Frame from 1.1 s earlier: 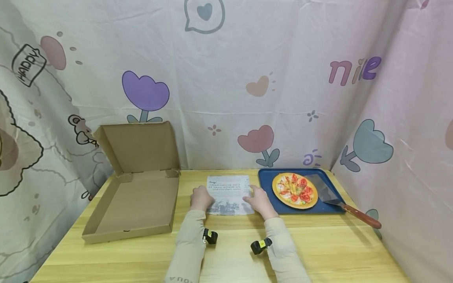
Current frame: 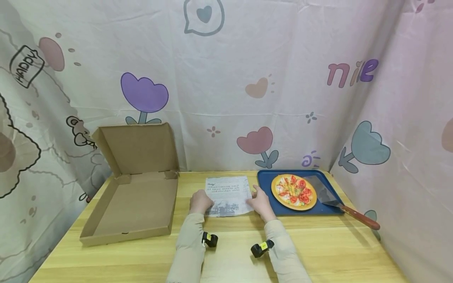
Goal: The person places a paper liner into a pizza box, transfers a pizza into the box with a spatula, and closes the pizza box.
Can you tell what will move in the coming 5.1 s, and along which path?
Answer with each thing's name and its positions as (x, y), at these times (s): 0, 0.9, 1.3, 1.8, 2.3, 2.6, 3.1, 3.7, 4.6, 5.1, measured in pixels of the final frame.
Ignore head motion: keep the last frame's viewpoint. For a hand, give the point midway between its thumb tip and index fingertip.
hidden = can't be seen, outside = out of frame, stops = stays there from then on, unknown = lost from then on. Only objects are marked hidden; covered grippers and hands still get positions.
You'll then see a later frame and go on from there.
printed paper liner: (228, 196) (228, 192) (229, 188) (230, 181) (231, 177) (230, 177) (229, 176) (227, 176) (222, 174) (205, 172)
left hand: (205, 204) (204, 203) (200, 198) (198, 187) (184, 177) (164, 179) (126, 182) (73, 203) unknown
right hand: (246, 195) (244, 199) (245, 198) (247, 192) (247, 188) (247, 187) (245, 187) (244, 186) (238, 185) (223, 183)

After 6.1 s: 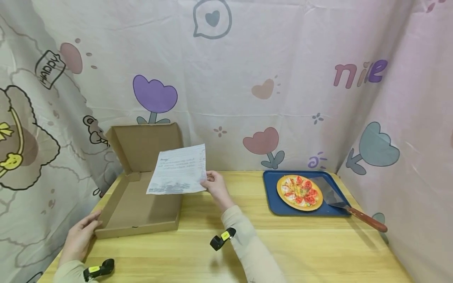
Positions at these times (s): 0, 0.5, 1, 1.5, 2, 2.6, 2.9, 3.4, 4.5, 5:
printed paper liner: (179, 171) (164, 177) (156, 185) (151, 188) (147, 196) (147, 199) stops
right hand: (195, 180) (178, 185) (168, 192) (160, 193) (157, 196) (155, 200) (158, 197) (157, 195) (162, 190) (168, 184)

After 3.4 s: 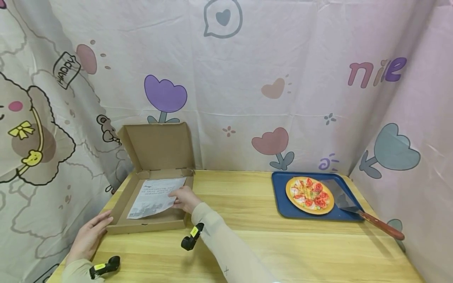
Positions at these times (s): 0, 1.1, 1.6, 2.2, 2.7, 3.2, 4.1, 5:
left hand: (104, 217) (105, 216) (105, 215) (101, 197) (117, 183) (152, 173) (212, 172) (247, 181)
right hand: (166, 194) (171, 189) (177, 183) (187, 177) (200, 173) (220, 177) (280, 183) (325, 183)

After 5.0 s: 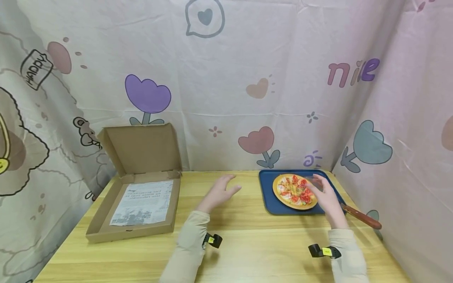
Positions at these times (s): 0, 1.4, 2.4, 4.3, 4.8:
left hand: (234, 181) (262, 193) stops
right hand: (309, 179) (340, 189) (340, 202) unknown

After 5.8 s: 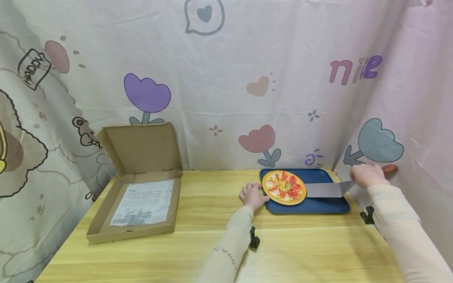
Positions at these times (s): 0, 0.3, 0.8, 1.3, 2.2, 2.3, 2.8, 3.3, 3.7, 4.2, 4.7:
metal spatula with wooden handle: (349, 185) (347, 182) (346, 187) (342, 186) (326, 187) (325, 187) (322, 187) (317, 189) stops
right hand: (355, 181) (353, 179) (356, 189) (350, 186) (334, 187) (333, 187) (328, 189) (323, 192) stops

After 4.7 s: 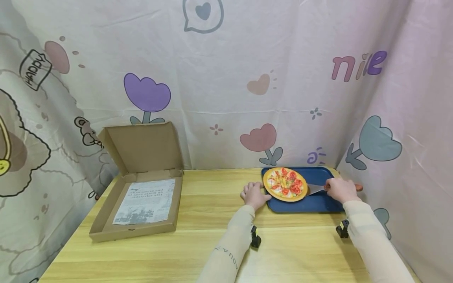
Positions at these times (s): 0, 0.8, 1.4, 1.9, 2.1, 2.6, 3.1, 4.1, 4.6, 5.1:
pizza: (285, 184) (286, 184) (288, 185) (293, 185) (295, 184) (296, 183) (293, 183) (282, 183) (274, 182) (267, 183)
metal spatula with wooden handle: (319, 188) (321, 189) (324, 191) (330, 192) (333, 192) (334, 190) (333, 189) (320, 187) (313, 186) (304, 185)
left hand: (264, 193) (264, 193) (264, 192) (264, 192) (264, 192) (264, 196) (257, 198) (231, 197) (208, 195) (186, 196)
right hand: (326, 193) (328, 195) (332, 196) (339, 199) (341, 199) (343, 197) (341, 197) (330, 193) (321, 191) (313, 190)

